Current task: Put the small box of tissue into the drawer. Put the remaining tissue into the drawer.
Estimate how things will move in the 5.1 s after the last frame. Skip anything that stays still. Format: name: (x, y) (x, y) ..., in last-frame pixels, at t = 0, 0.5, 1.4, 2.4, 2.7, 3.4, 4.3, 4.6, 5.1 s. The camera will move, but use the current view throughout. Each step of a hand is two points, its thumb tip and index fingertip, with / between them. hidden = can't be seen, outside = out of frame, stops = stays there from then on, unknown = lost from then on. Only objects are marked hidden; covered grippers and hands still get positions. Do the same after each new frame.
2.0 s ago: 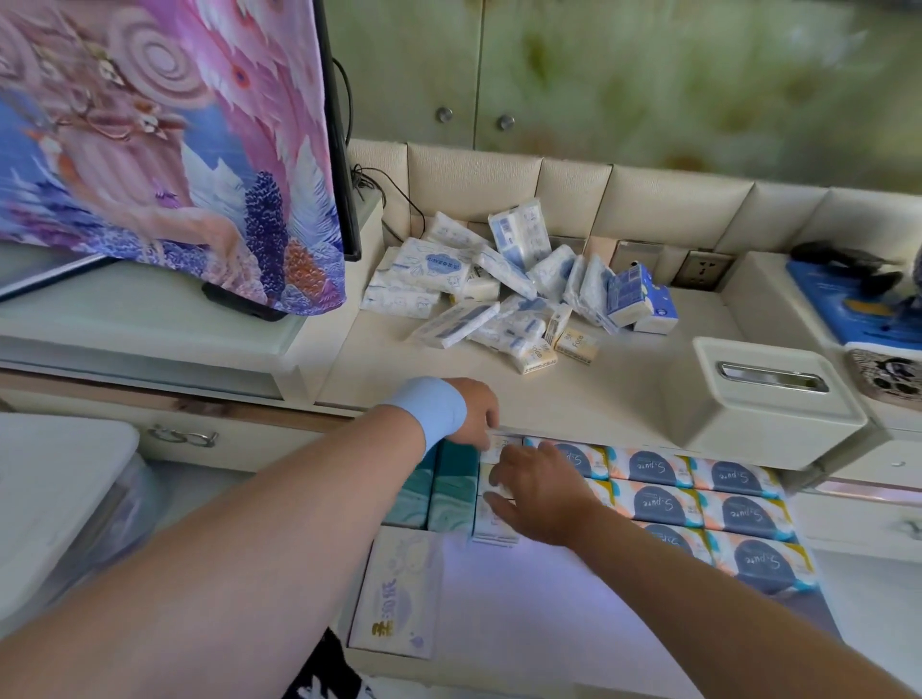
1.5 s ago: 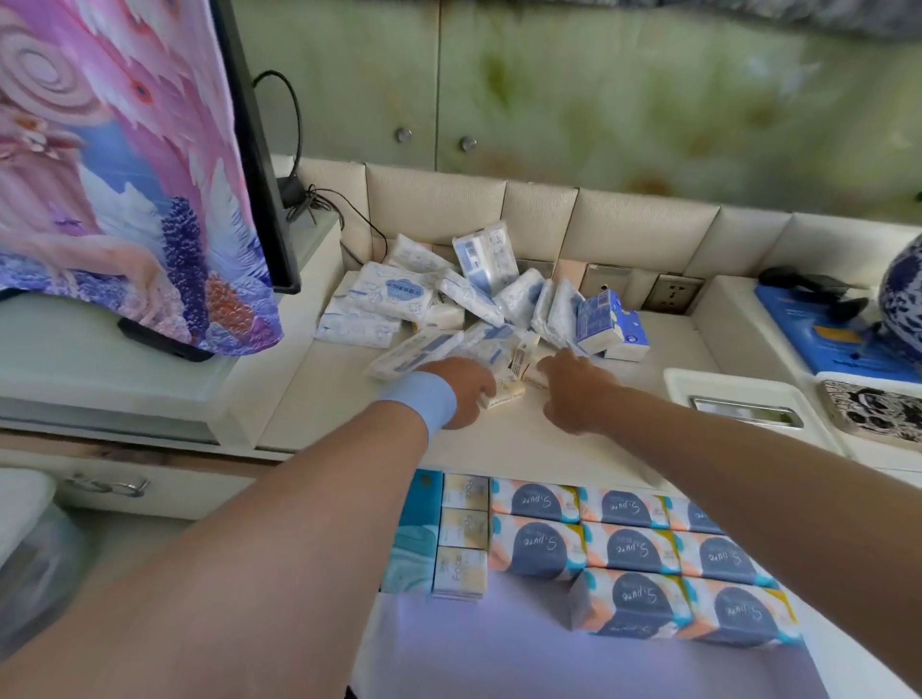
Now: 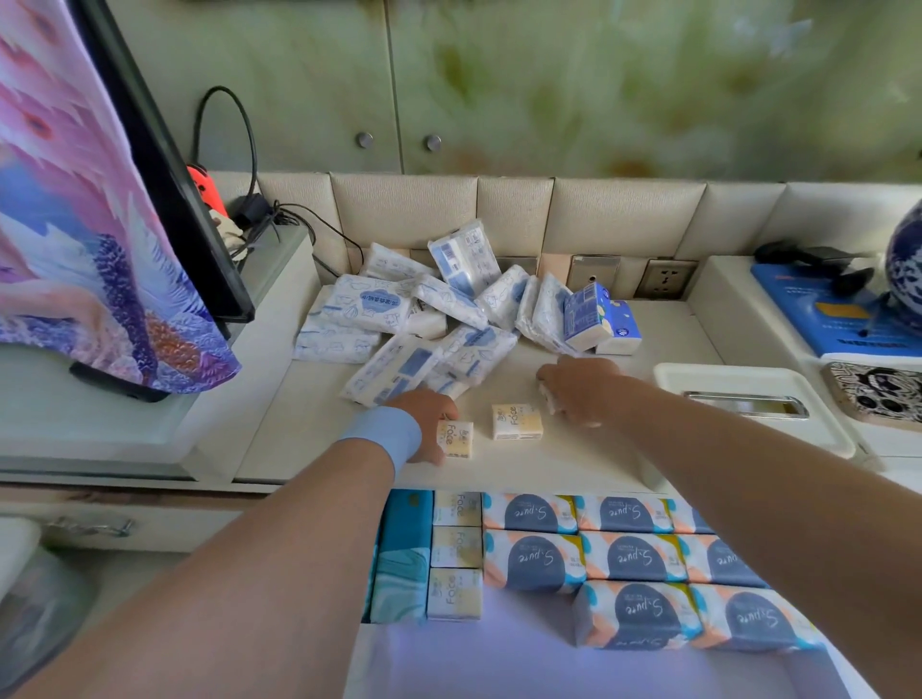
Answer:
small cream tissue box: (455, 438) (439, 448) (398, 568) (465, 509) (456, 504) stops
small cream tissue box: (516, 421) (495, 427) (447, 523) (472, 563) (456, 539) stops
small cream tissue box: (549, 398) (507, 420) hidden (478, 585) (445, 596) (456, 583) stops
white and blue soft tissue packet: (451, 301) (451, 301) (451, 301) (451, 301) (451, 301) (451, 301) (451, 301) (424, 292) (462, 313)
left hand: (445, 456)/(456, 411) (431, 465)/(438, 426) (381, 586)/(392, 541) (443, 547)/(451, 531) (418, 547)/(443, 536) (411, 442)/(425, 422) (395, 350)/(381, 348) (407, 340)/(408, 287) (367, 344)/(366, 306)
right hand: (570, 411)/(550, 385) (515, 441)/(487, 405) (445, 547)/(446, 501) (478, 615)/(479, 547) (452, 628)/(459, 565) (460, 438)/(463, 429) (449, 326)/(447, 328) (427, 343)/(427, 279) (397, 336)/(415, 298)

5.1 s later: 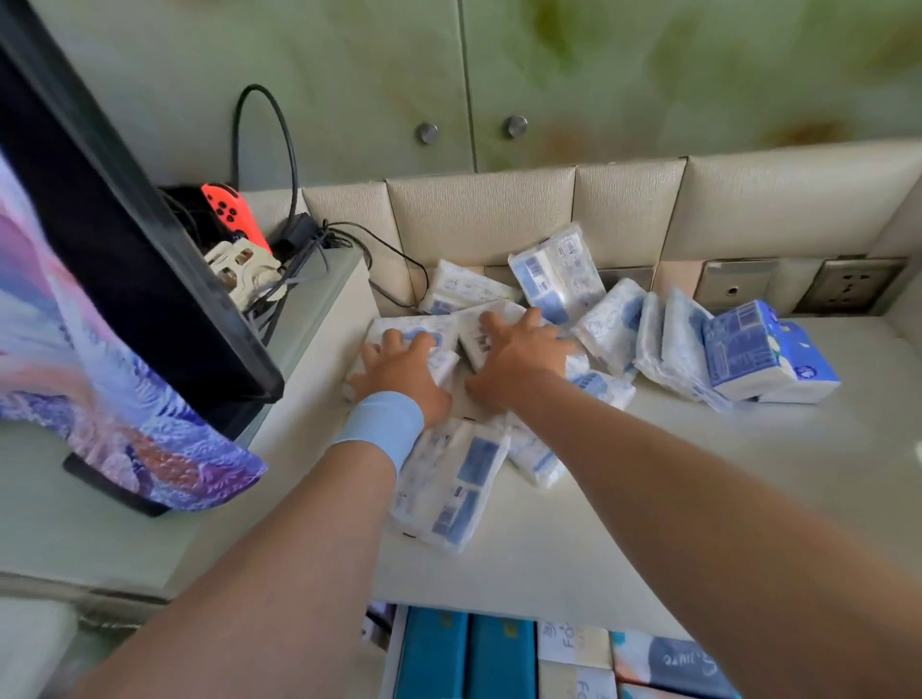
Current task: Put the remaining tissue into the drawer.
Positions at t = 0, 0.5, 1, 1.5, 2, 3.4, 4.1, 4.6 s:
grey and peach S.pure tissue pack: (483, 334) (488, 356) (476, 371) (524, 343) outside outside outside outside
white and blue soft tissue packet: (555, 346) (472, 299) (470, 407) (468, 562) outside outside stops
left hand: (435, 394)/(433, 343) (410, 384)/(419, 340) (391, 432)/(438, 363) (427, 397)/(457, 311) outside/(391, 696) outside outside outside
right hand: (473, 380)/(493, 329) (496, 355)/(503, 328) (508, 393)/(501, 358) (561, 388)/(577, 321) outside outside outside outside

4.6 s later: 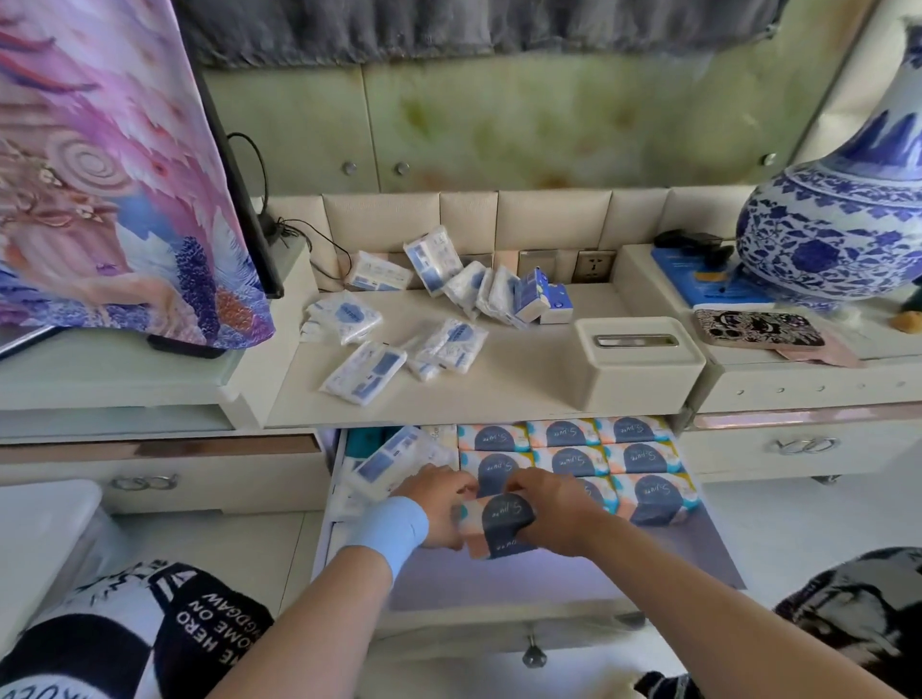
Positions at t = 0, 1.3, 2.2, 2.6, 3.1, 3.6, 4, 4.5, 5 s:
grey and peach S.pure tissue pack: (497, 523) (504, 499) (508, 500) (482, 502) stops
white and blue soft tissue packet: (396, 464) (396, 464) (396, 464) (410, 465) (404, 467) (426, 466) (452, 480) (462, 562) (483, 477)
white and blue soft tissue packet: (360, 497) (360, 497) (360, 497) hidden hidden hidden (395, 512) (391, 510) (371, 504)
left hand: (467, 541)/(478, 486) (480, 507)/(472, 460) (486, 509)/(505, 448) (409, 496)/(394, 464) (393, 473)/(395, 470) (407, 489)/(431, 474) (406, 483)/(423, 450) (381, 515)/(375, 482) (351, 491)/(375, 497)
right hand: (514, 533)/(509, 496) (526, 506)/(539, 473) (566, 509)/(560, 445) (449, 497)/(451, 458) (416, 451)/(433, 435) (448, 450)/(438, 459) (472, 484)/(468, 473) (475, 548)/(458, 541) (509, 486)/(478, 481)

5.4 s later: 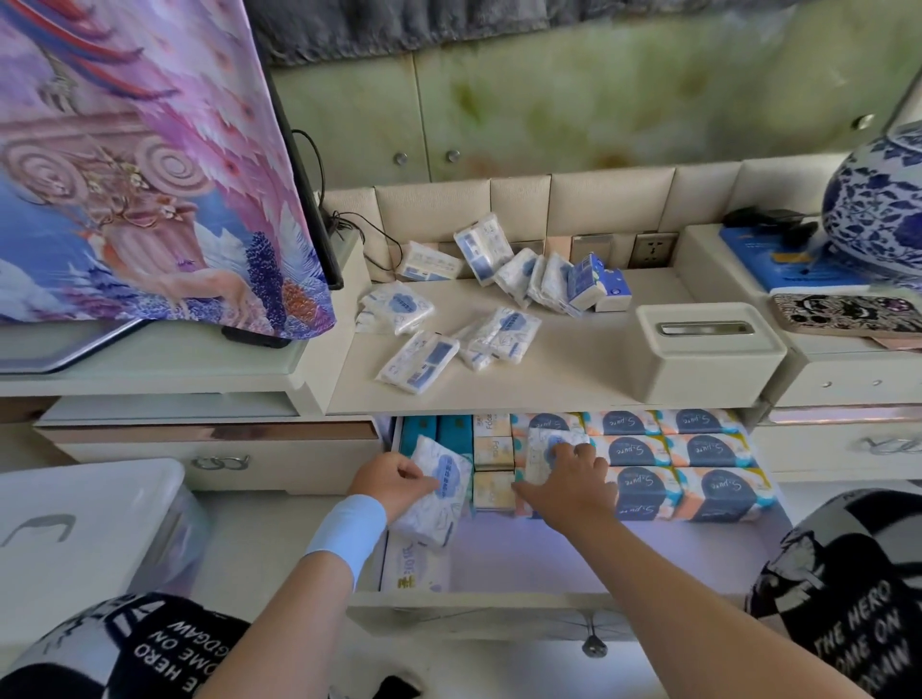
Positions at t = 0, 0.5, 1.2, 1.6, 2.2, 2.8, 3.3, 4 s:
white and blue soft tissue packet: (552, 454) (544, 460) (550, 469) (536, 478) (571, 506) (556, 464) (559, 458) (550, 457)
white and blue soft tissue packet: (434, 490) (430, 509) (449, 526) (453, 526) (509, 488) stops
left hand: (428, 479)/(417, 486) (428, 488)/(431, 446) (468, 504)/(462, 468) (458, 480)/(471, 472) (507, 543)/(510, 520) (484, 472)/(468, 485) (498, 491)/(501, 470) (506, 486)/(506, 446)
right hand: (516, 482)/(557, 453) (517, 497)/(552, 456) (536, 494)/(591, 455) (553, 492)/(565, 481) (593, 514)/(596, 509) (577, 448)/(561, 444) (573, 456)/(563, 455) (563, 449)/(555, 450)

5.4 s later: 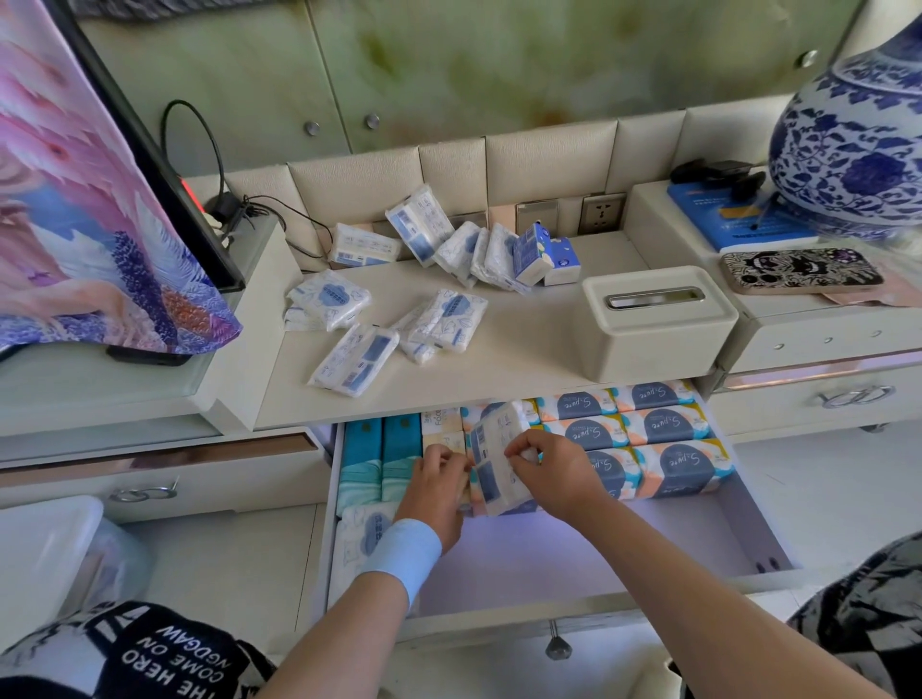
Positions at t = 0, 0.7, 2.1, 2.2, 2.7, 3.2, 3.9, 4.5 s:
white and blue soft tissue packet: (501, 457) (501, 459) (423, 462) (472, 491) (483, 533) (439, 576) (453, 573) (439, 554)
white and blue soft tissue packet: (363, 538) (363, 538) (363, 538) (363, 538) (405, 617) (417, 606) (428, 597) (416, 559)
left hand: (452, 507)/(466, 468) (447, 493)/(451, 470) (407, 512)/(387, 483) (457, 570)/(449, 526) (409, 576)/(424, 543) (428, 546)/(433, 504) (421, 560)/(433, 500) (372, 405)/(378, 354)
right hand: (513, 451)/(508, 453) (512, 448)/(507, 450) (447, 437)/(432, 503) (439, 485)/(452, 519) (481, 557)/(490, 547) (436, 573)/(426, 545) (452, 585)/(431, 548) (460, 371)/(440, 367)

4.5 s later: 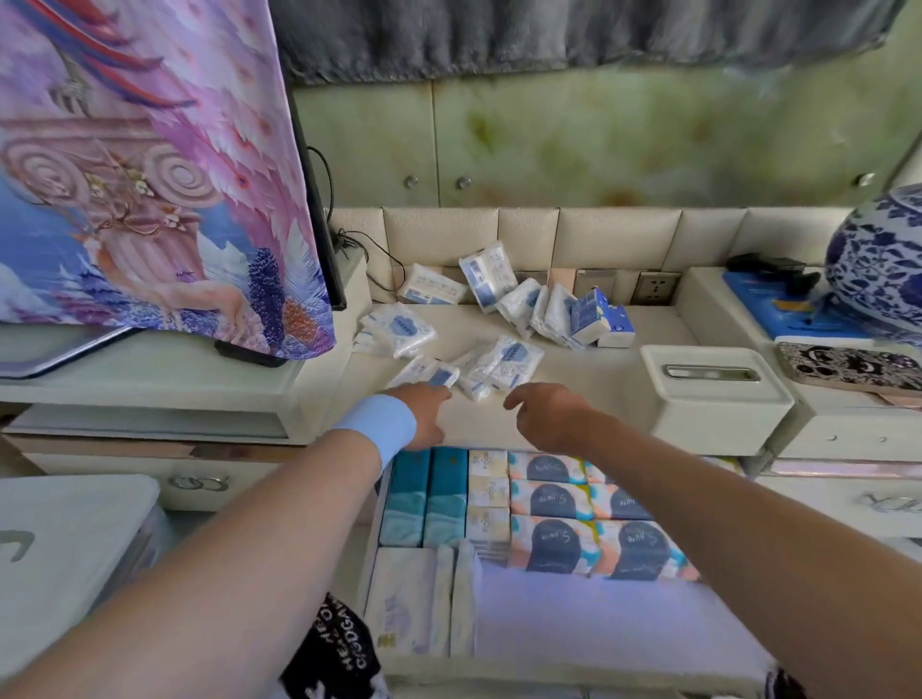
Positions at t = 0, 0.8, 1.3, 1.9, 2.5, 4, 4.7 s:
white and blue soft tissue packet: (426, 375) (429, 377) (433, 355) (436, 398) (445, 414) (456, 413) (469, 458)
white and blue soft tissue packet: (514, 363) (488, 359) (519, 367) (523, 390) (528, 403) (511, 399) (516, 414)
left hand: (440, 430)/(449, 384) (438, 412)/(412, 374) (418, 373)/(431, 340) (437, 391)/(437, 375) (434, 381)/(463, 379) (457, 415)/(446, 445) (456, 453)/(443, 422)
right hand: (524, 412)/(503, 405) (509, 344)/(503, 335) (532, 339)/(529, 339) (555, 404)/(524, 408) (536, 392)/(564, 403) (500, 409)/(530, 384) (527, 420)/(529, 428)

